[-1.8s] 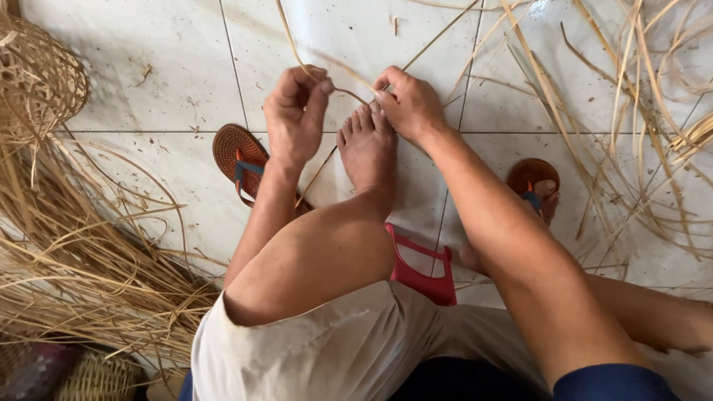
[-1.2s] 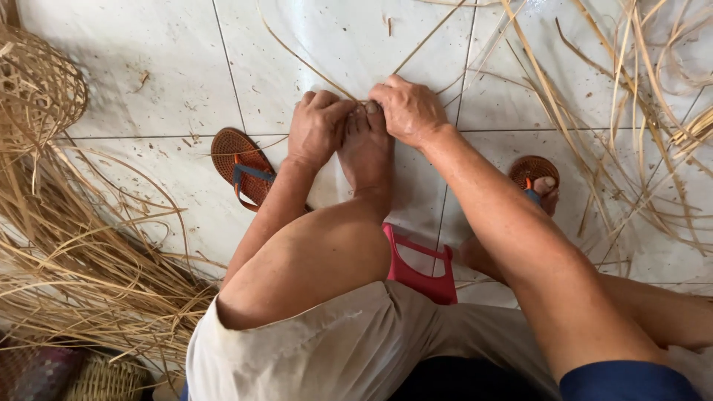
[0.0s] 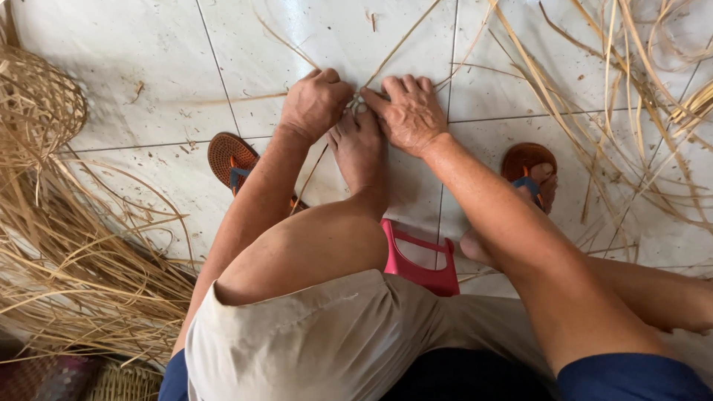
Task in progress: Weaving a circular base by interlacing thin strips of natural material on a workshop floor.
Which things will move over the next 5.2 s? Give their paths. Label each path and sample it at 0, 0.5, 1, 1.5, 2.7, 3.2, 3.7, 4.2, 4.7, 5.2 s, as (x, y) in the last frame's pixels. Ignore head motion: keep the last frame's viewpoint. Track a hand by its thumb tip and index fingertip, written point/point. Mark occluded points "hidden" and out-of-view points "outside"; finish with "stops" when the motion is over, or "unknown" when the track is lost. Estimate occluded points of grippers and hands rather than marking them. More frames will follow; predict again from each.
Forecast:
thin curved rattan strip: (351, 95) (351, 90) (354, 88) (351, 89) (361, 92) (377, 99) stops
loose bunch of rattan strips: (554, 102) (554, 102) (554, 102) (554, 102) (554, 102) (554, 102) (554, 102) (584, 114) outside outside
left hand: (349, 89)/(341, 103) (352, 90)/(347, 94) (354, 95)/(346, 98) (339, 90)/(336, 76) (344, 102)/(347, 100) (339, 108)/(343, 107) (338, 119)/(351, 109) (336, 120)/(346, 115) (336, 127)/(352, 111) (335, 124)/(350, 102)
right hand: (379, 118)/(362, 99) (382, 107)/(358, 84) (380, 104)/(355, 83) (389, 108)/(362, 87) (400, 122)/(365, 92) (446, 98)/(440, 78) (590, 90)/(616, 80) (575, 105)/(588, 98) (651, 78)/outside (571, 53)/(582, 58)

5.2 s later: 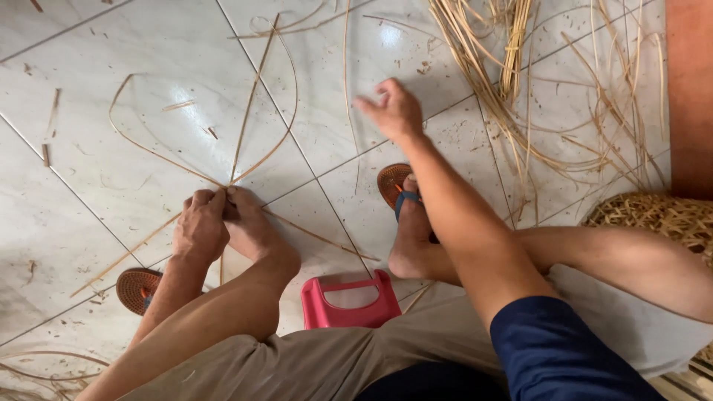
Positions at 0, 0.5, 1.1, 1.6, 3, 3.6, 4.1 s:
long thin rattan strip: (345, 67) (345, 67) (306, 91) (290, 184) (361, 168) (357, 135) (349, 154)
left hand: (218, 219)/(226, 196) (207, 222)/(206, 194) (169, 273)/(140, 188) (260, 272)/(273, 248) (341, 292)/(311, 266) (240, 263)/(250, 262) (225, 283)/(241, 246)
right hand: (363, 95)/(379, 94) (348, 119)/(362, 108) (290, 137)/(306, 144) (361, 277)/(319, 197) (449, 211)/(387, 179) (499, 174)/(459, 141) (500, 248)/(484, 178)

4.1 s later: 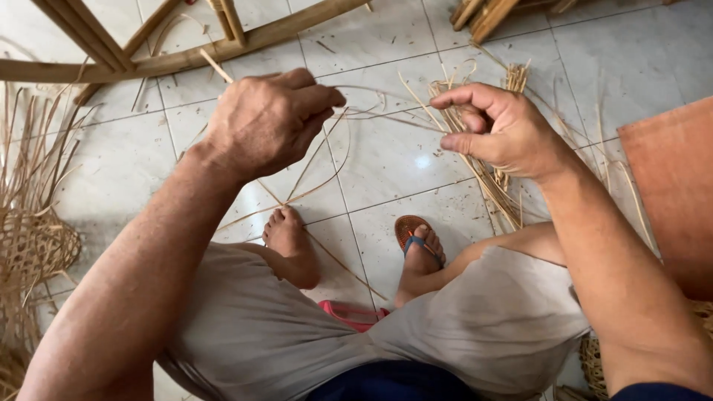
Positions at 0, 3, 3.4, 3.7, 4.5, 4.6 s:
long thin rattan strip: (384, 94) (283, 163) (288, 204) (341, 162) (303, 188) (301, 192)
left hand: (332, 109)/(340, 102) (267, 167)/(273, 170) (286, 206)/(284, 204) (271, 197)/(271, 197) (280, 211)/(285, 207) (282, 210)/(282, 211)
right hand: (448, 147)/(438, 107) (293, 158)/(293, 163) (302, 213)/(298, 211) (344, 171)/(343, 169) (306, 194)/(304, 192) (303, 196)/(303, 196)

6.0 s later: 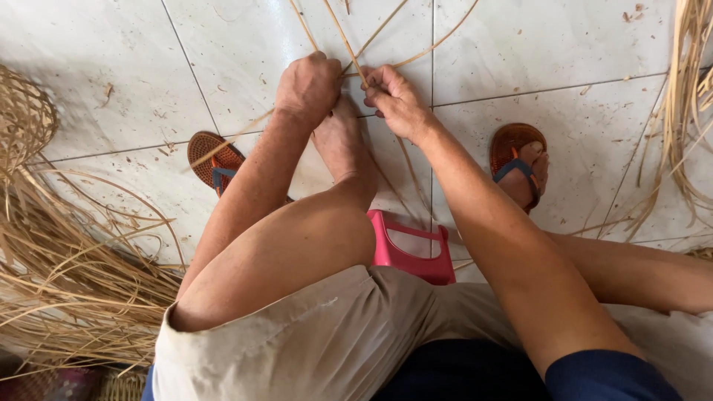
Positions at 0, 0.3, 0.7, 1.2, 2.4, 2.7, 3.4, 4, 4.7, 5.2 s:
long thin rattan strip: (365, 84) (357, 90) (422, 35) (406, 69) (352, 70) (346, 68) (353, 73) (352, 78) (571, 74) (359, 80)
right hand: (367, 92)/(368, 91) (368, 99)/(364, 97) (424, 45)/(429, 45) (406, 73)/(411, 72) (372, 96)/(346, 69) (374, 97)/(346, 68) (369, 99)/(348, 75) (362, 101)/(347, 75) outside/(616, 9) (355, 85)/(348, 77)

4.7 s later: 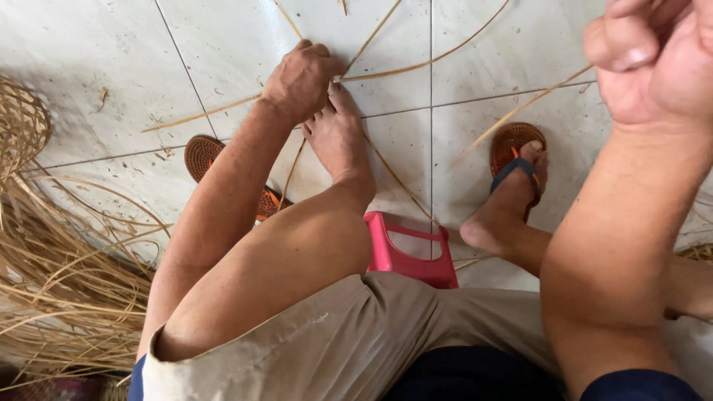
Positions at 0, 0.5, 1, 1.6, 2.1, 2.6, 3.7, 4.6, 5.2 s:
long thin rattan strip: (579, 74) (361, 82) (351, 83) (351, 73) (351, 71) (351, 76) (514, 56) (374, 65) (347, 84)
left hand: (324, 78)/(336, 77) (327, 65)/(335, 68) (328, 81)/(327, 83) (325, 80)/(338, 75) (331, 79)/(331, 78) (324, 85)/(331, 80) (309, 69)/(324, 65) (322, 88)/(327, 80) (328, 84)/(325, 76)
right hand: outside/(625, 8) (357, 87)/(349, 78) (356, 98)/(349, 85) (354, 85)/(357, 83) (356, 88)/(358, 85) (381, 93)/(345, 72) (512, 63)/(490, 67) (377, 92)/(373, 76) (342, 101)/(343, 74)

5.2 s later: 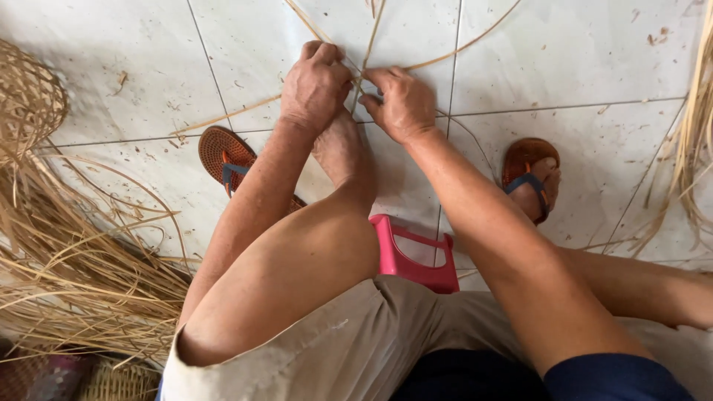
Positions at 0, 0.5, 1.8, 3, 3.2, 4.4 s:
thin curved rattan strip: (362, 77) (358, 79) (363, 80) (365, 96) stops
thin rattan strip with a bent tip: (351, 80) (347, 77) (351, 78) (357, 95) (357, 96) (353, 87)
long thin rattan strip: (368, 85) (362, 86) (368, 81) (635, 93) (701, 96) (651, 120)
left hand: (349, 83)/(345, 75) (348, 90)/(342, 85) (353, 89)/(350, 93) (406, 143)/(401, 147) (401, 139)/(404, 143) (401, 132)/(409, 132)
right hand: (361, 101)/(364, 74) (359, 93)/(367, 83) (385, 97)/(376, 86) unknown

